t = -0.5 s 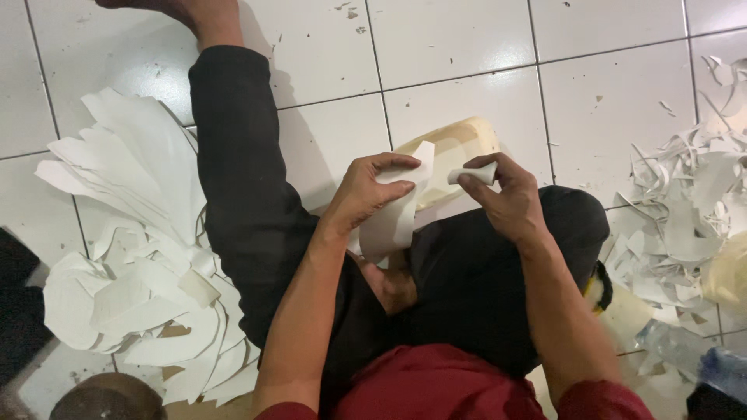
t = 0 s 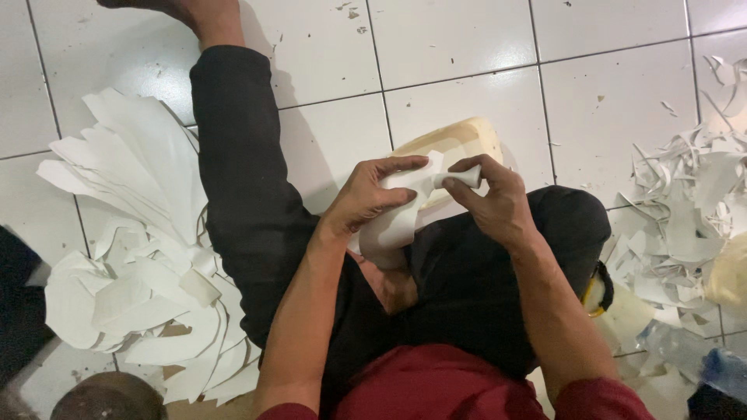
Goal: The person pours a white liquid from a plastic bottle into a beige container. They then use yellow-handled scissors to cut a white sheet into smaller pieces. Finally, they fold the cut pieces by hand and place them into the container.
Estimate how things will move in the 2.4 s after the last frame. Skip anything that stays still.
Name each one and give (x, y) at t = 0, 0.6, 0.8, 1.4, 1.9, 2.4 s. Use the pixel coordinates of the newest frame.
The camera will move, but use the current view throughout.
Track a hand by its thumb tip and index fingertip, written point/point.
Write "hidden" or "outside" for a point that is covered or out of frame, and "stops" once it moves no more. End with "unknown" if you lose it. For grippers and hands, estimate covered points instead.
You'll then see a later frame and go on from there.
small folded white piece: (460, 178) (461, 183) (462, 173) (466, 159) (470, 163) (472, 172)
right hand: (453, 184)/(457, 176) (448, 189)/(452, 181) (453, 177)/(462, 169) (454, 164)/(463, 155) (459, 166)/(464, 156) (461, 177)/(465, 166)

